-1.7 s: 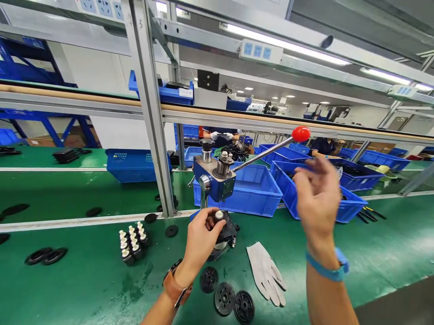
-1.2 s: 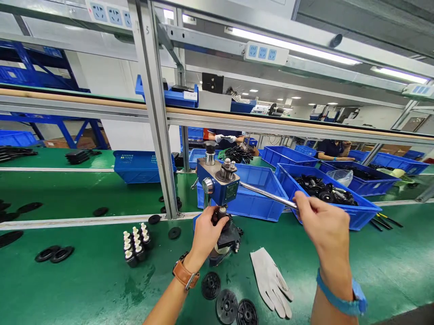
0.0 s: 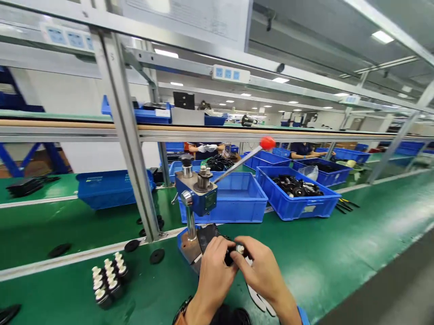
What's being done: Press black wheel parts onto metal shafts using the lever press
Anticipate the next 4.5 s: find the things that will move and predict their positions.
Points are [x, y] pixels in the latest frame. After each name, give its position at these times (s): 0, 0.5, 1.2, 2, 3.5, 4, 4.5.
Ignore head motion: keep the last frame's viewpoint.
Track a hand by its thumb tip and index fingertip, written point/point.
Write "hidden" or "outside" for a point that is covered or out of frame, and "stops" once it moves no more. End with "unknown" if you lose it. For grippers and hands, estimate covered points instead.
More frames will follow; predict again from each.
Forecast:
press lever with red knob: [241, 162] [241, 162] [241, 162] [241, 162] hidden hidden [253, 202]
white-tipped shaft with black wheel: [235, 254] [300, 178] hidden hidden hidden hidden hidden
white-tipped shaft with black wheel: hidden hidden [228, 252] [216, 254] hidden hidden [210, 223]
left hand: [236, 252]/[239, 251] [227, 274]/[228, 269] [212, 291]/[206, 301] [224, 247]/[226, 241] unknown
right hand: [236, 249]/[234, 240] [302, 169]/[299, 180] [236, 248]/[224, 238] [236, 248]/[235, 232] unknown

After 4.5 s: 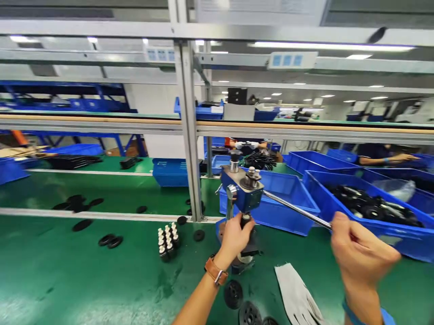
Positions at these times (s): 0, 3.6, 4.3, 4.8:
press lever with red knob: [301, 211] [298, 165] stops
left hand: [250, 221]/[250, 220] [208, 304]/[209, 307] [179, 295]/[176, 294] [233, 315]/[241, 294]
right hand: [338, 215]/[344, 243] [288, 211]/[291, 199] outside [245, 316]/[247, 292]

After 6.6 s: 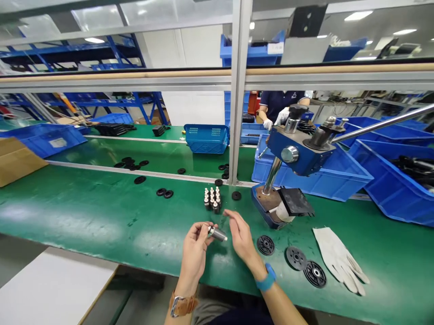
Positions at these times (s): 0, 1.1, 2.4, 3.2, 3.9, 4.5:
white-tipped metal shaft: [217, 234] [268, 271] [270, 285] [272, 289] [270, 286] [272, 278]
left hand: [208, 224]/[208, 227] [269, 278]/[271, 268] [269, 292]/[270, 288] [270, 297]/[270, 292] [271, 294]/[271, 290] [268, 270]/[268, 284]
right hand: [231, 219]/[223, 209] [278, 276]/[271, 265] [275, 286]/[271, 281] [278, 290]/[275, 285] [280, 293]/[275, 289] [275, 279]/[270, 267]

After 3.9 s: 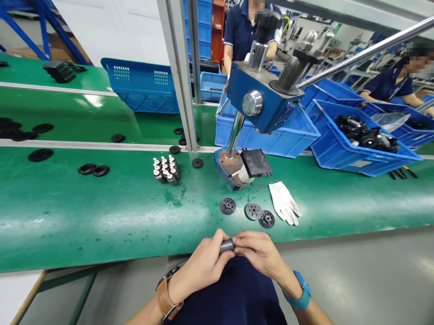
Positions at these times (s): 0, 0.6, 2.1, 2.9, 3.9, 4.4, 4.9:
white-tipped metal shaft: [228, 245] [229, 238] [212, 231] [223, 249] [188, 225] [193, 225] [216, 234]
black perforated wheel disc: [228, 206] [228, 206] [225, 220] [231, 247] [194, 215] [199, 215] [222, 225]
small black round wheel cap: [197, 162] [197, 162] [197, 162] [197, 162] [198, 164] [220, 188] [233, 221]
left hand: [229, 250]/[229, 247] [226, 234]/[226, 243] [220, 226]/[222, 227] [218, 255]/[222, 255] [194, 222]/[196, 215] [201, 222]/[203, 217] [230, 232]/[229, 219]
right hand: [235, 249]/[231, 248] [232, 238]/[228, 228] [229, 230]/[223, 222] [232, 269]/[225, 229] [194, 170]/[195, 159] [220, 183]/[207, 180] [237, 233]/[242, 217]

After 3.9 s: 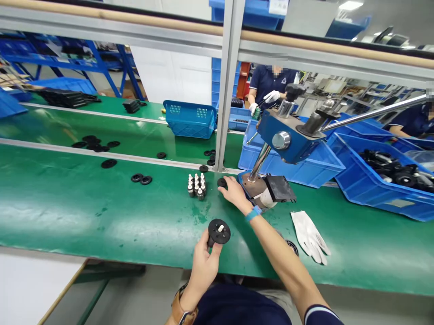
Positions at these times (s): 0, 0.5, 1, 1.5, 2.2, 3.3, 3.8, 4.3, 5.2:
white-tipped metal shaft: [214, 239] [219, 240] [240, 253] hidden hidden hidden hidden hidden [251, 273]
black perforated wheel disc: [219, 231] [224, 231] [246, 246] [249, 253] [250, 259] [247, 259] [248, 260] [246, 262] [265, 268]
small black round wheel cap: [222, 183] [245, 208] [266, 241] [267, 252] [270, 259] [262, 257] [262, 258] [259, 261] [286, 266]
left hand: [221, 236]/[221, 231] [228, 237]/[227, 234] [254, 254]/[252, 241] [252, 262]/[247, 244] [252, 265]/[246, 258] [249, 263]/[243, 256] [250, 264]/[245, 257] [248, 267]/[244, 262] [257, 278]/[258, 273]
right hand: [220, 188]/[221, 179] [246, 203]/[232, 199] [264, 253]/[268, 239] [252, 267]/[257, 238] [245, 269]/[254, 238] [242, 266]/[253, 240] [242, 268]/[255, 241] [241, 270]/[252, 243] [281, 260]/[254, 239]

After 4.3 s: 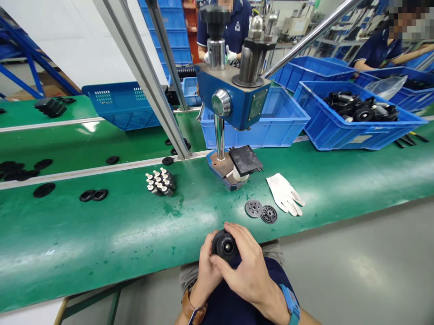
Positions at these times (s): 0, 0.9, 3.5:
black perforated wheel disc: [223, 246] [239, 247] [230, 258]
small black round wheel cap: [227, 246] [246, 249] [235, 260]
left hand: [227, 248]/[223, 244] [235, 256]/[236, 251] unknown
right hand: [218, 255]/[223, 227] [247, 239]/[222, 224] [224, 272]/[215, 250]

